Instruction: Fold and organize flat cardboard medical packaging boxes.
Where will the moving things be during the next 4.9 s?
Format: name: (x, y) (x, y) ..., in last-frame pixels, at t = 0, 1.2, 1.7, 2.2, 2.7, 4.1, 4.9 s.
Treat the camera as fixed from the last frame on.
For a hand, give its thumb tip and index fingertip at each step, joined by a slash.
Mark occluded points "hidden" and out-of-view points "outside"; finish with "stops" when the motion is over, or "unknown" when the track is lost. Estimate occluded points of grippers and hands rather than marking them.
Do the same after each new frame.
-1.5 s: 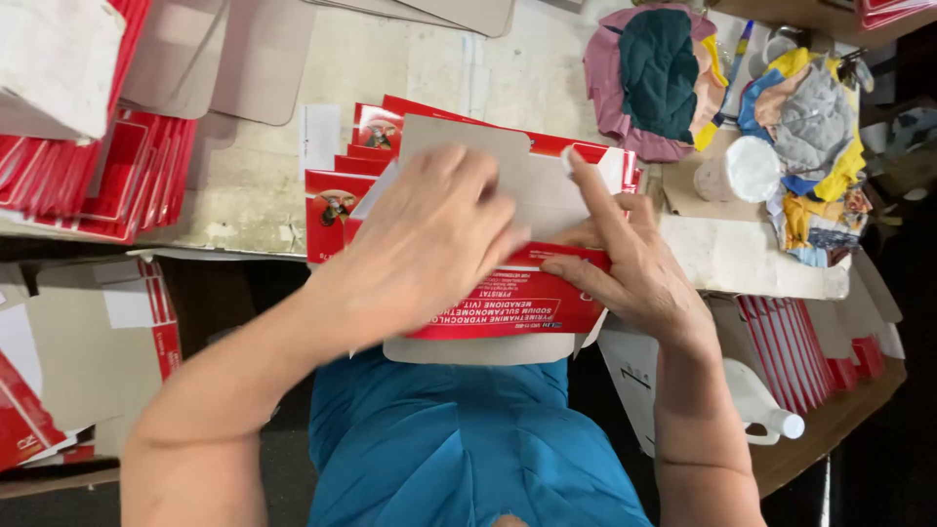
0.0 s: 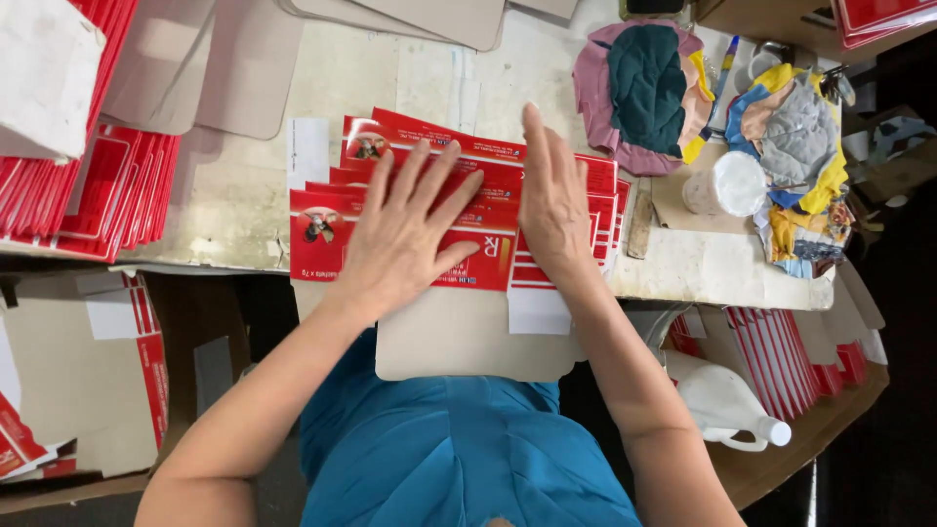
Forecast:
red and white medicine carton: (447, 271) (332, 241) stops
red and white medicine carton: (425, 18) (450, 205) (531, 210) (556, 254) (502, 270) (489, 245) (487, 247)
left hand: (478, 248)/(475, 173) (473, 217)/(453, 152) (391, 181)/(373, 127) (439, 195)/(422, 152) (400, 212)/(429, 203) (460, 255)/(391, 170) (458, 253)/(392, 170)
right hand: (540, 171)/(549, 109) (536, 292)/(497, 201) (696, 149)/(825, 100) (762, 206)/(811, 127) (641, 230)/(667, 153) (644, 192)/(688, 145) (664, 210)/(651, 188)

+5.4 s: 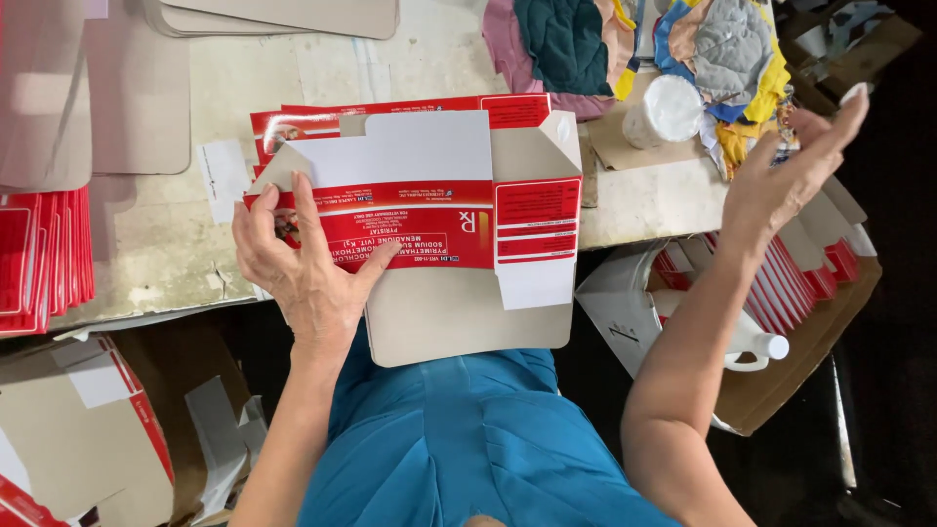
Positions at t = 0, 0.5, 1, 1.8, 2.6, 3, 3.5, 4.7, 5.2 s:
red and white medicine carton: (432, 234) (419, 234) (395, 247) (388, 288) (427, 287) (380, 262) (374, 255) (211, 270) (211, 270)
red and white medicine carton: hidden hidden hidden hidden hidden hidden outside (496, 198) (485, 237)
left hand: (400, 251)/(302, 184) (390, 248)/(304, 211) (385, 243)/(296, 217) (416, 213)/(410, 175) (447, 262)/(426, 256) (365, 206)/(328, 162) (430, 231)/(382, 139) (279, 183)/(249, 132) (266, 187)/(289, 172)
right hand: (775, 143)/(855, 107) (638, 116)/(693, 59) (382, 186)/(321, 193) (474, 293)/(488, 144) (520, 181)/(505, 55) (476, 153)/(495, 94) (351, 42)/outside (675, 109)/(797, 33) (681, 157)/(728, 66)

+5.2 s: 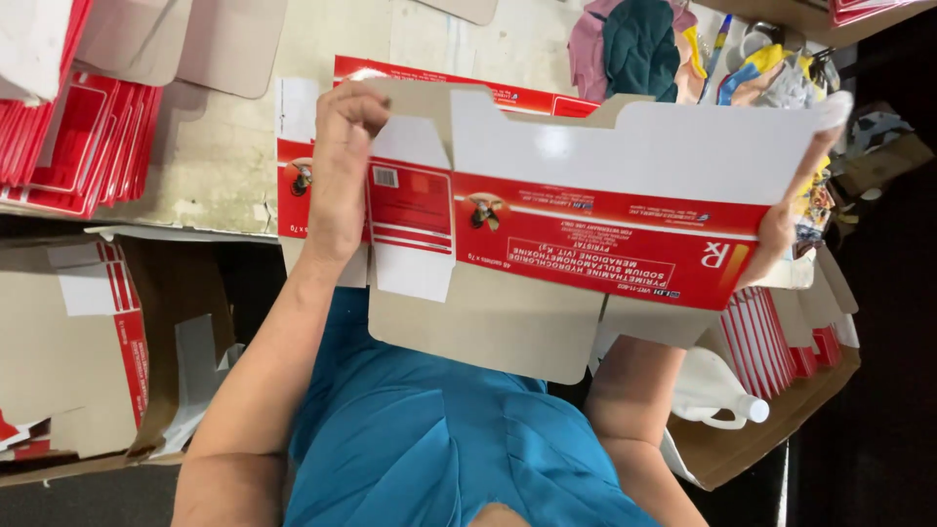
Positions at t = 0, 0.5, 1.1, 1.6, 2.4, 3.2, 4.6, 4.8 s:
red and white medicine carton: (564, 234) (527, 229) (508, 238) (480, 250) (483, 217) (484, 222) stops
left hand: (362, 134)/(382, 126) (415, 147)/(404, 97) (385, 117)/(393, 144) (372, 198)/(406, 173) (366, 157)/(299, 57) (459, 234)/(384, 140) (444, 233)/(382, 169) (442, 235)/(381, 183)
right hand: (775, 201)/(831, 128) (701, 216)/(720, 132) (652, 204)/(704, 127) (598, 206)/(663, 132) (552, 210)/(658, 153) (717, 178)/(724, 140) (776, 187)/(758, 162) (655, 162)/(653, 110)

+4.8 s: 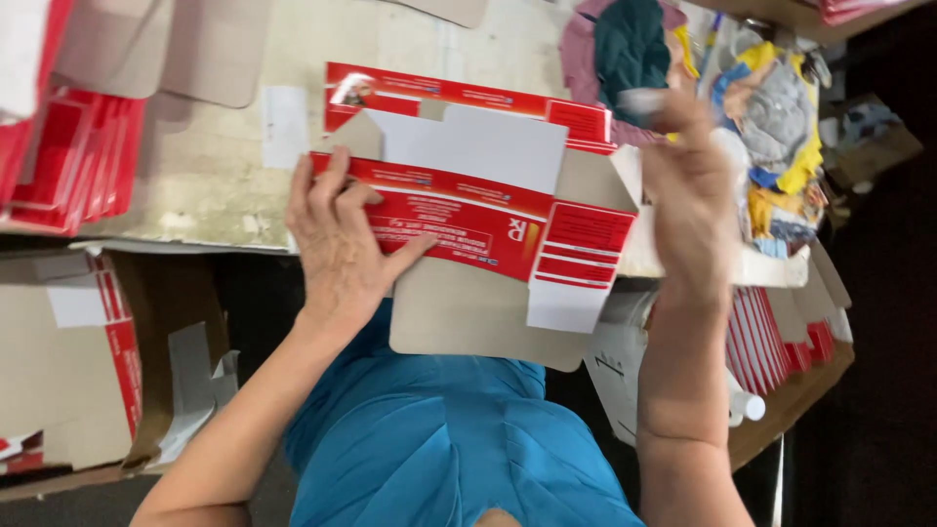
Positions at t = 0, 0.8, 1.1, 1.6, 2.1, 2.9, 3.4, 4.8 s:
red and white medicine carton: (476, 231) (476, 235) (486, 248) (486, 275) (509, 275) (435, 237) (426, 228) (278, 204)
left hand: (430, 239)/(367, 188) (462, 202)/(489, 127) (513, 165)/(540, 84) (517, 300)/(490, 296) (542, 275)/(519, 263) (492, 218)/(469, 121) (487, 214)/(460, 119) (347, 186)/(395, 140)
right hand: (641, 163)/(638, 113) (604, 209)/(716, 178) (661, 220)/(798, 207) (525, 216)/(548, 69) (596, 226)/(605, 76) unknown

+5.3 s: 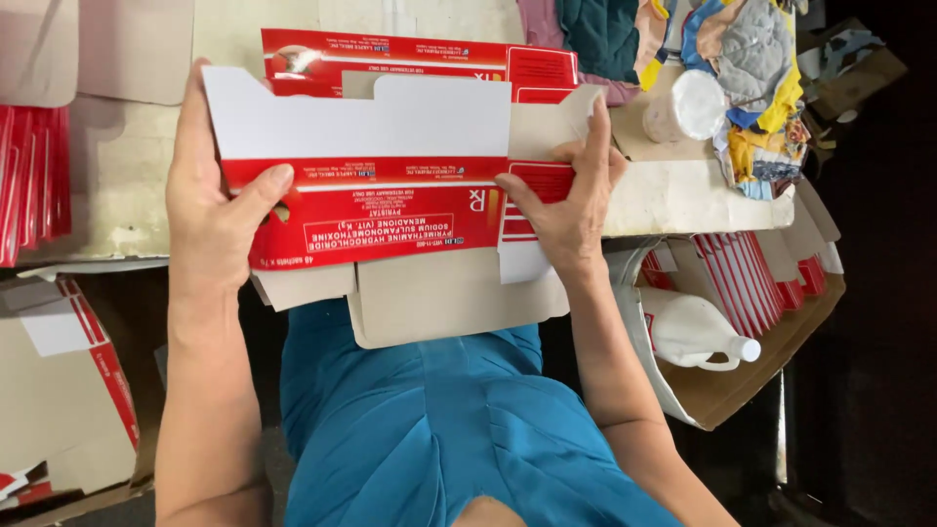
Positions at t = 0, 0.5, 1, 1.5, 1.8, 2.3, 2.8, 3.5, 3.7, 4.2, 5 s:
red and white medicine carton: (417, 205) (438, 212) (431, 219) (427, 216) (432, 216) (434, 216) (414, 228) (415, 238) (423, 255) (442, 259) (390, 237)
left hand: (287, 166)/(205, 73) (384, 232)/(269, 151) (388, 232)/(277, 155) (389, 231)/(278, 157) (388, 230)/(276, 158) (388, 229)/(276, 156) (383, 224)/(295, 200) (429, 162)/(456, 71) (455, 182)/(454, 133) (475, 266)/(465, 267) (378, 182)/(349, 150)
right hand: (498, 179)/(595, 106) (520, 170)/(606, 83) (714, 140)/(689, 121) (724, 130)/(719, 105) (610, 141)/(597, 114) (631, 147)/(619, 141) (346, 167)/(277, 137) (608, 182)/(750, 155) (570, 204)/(768, 145) (463, 187)/(415, 31) (516, 140)/(547, 75)

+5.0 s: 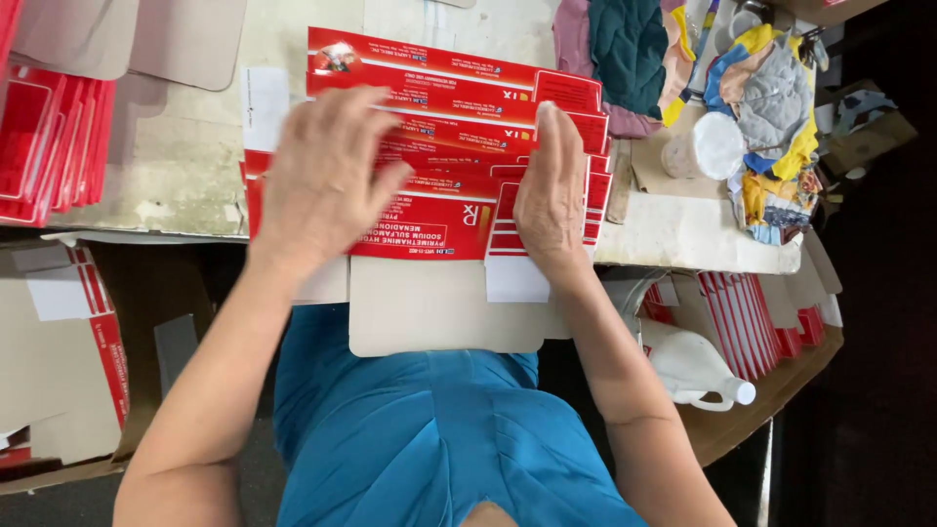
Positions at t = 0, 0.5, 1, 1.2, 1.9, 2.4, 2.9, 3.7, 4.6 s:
red and white medicine carton: (425, 234) (403, 220) (385, 213) (309, 252) stops
red and white medicine carton: hidden outside (354, 44) (335, 104) (532, 210) (429, 239) (425, 210) (492, 210) (471, 204)
left hand: (417, 181)/(392, 147) (458, 193)/(442, 98) (459, 194)/(436, 99) (452, 181)/(428, 86) (330, 120)/(310, 57) (261, 155)/(332, 108) (322, 159)/(275, 81) (426, 223)/(354, 129) (419, 217)/(339, 134)

